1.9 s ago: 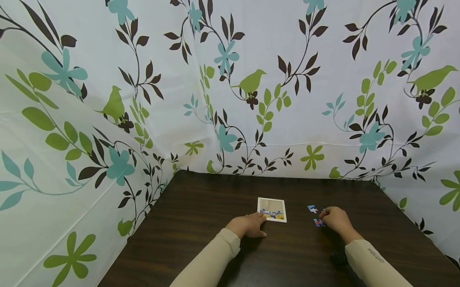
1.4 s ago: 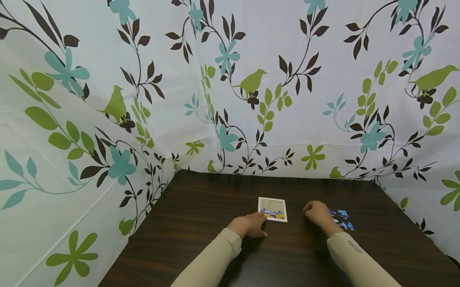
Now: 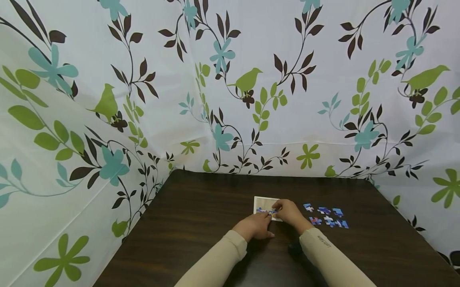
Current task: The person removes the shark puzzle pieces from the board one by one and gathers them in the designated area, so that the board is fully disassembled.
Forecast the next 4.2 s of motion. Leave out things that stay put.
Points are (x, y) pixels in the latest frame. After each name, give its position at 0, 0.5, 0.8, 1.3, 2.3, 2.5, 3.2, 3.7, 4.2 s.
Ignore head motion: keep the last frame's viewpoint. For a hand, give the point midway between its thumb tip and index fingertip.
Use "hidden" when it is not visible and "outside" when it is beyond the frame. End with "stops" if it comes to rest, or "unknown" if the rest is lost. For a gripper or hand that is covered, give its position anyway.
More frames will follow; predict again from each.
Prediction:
yellow and blue corner puzzle piece: (275, 212) (275, 212) (275, 213) (295, 213) (349, 237) stops
right hand: (273, 216) (274, 216) (274, 215) (296, 210) (349, 232) (350, 233) (349, 232) (318, 214) (279, 213)

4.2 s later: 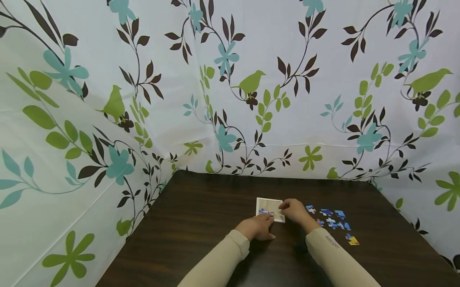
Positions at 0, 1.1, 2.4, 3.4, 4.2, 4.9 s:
blue, white and yellow edge puzzle piece: (270, 213) (271, 213) (275, 212) (332, 231) (333, 235) (332, 236)
left hand: (274, 232) (267, 230) stops
right hand: (282, 214) (273, 216) (279, 213) (337, 230) (336, 232) (337, 235)

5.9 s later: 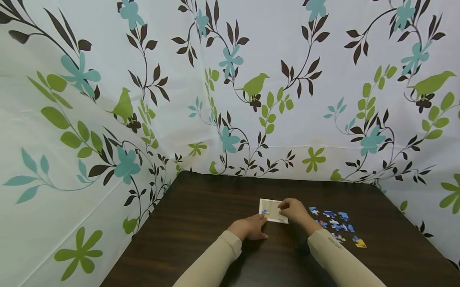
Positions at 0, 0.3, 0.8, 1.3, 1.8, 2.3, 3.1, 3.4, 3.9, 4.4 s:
purple, blue and yellow corner puzzle piece: (265, 213) (265, 213) (265, 213) (265, 214) (264, 214) (266, 212) (314, 220) (325, 226) (325, 233) hidden
right hand: (280, 213) (270, 214) (268, 216) (267, 217) (267, 215) (267, 211) (315, 218) (326, 224) (325, 232) unknown

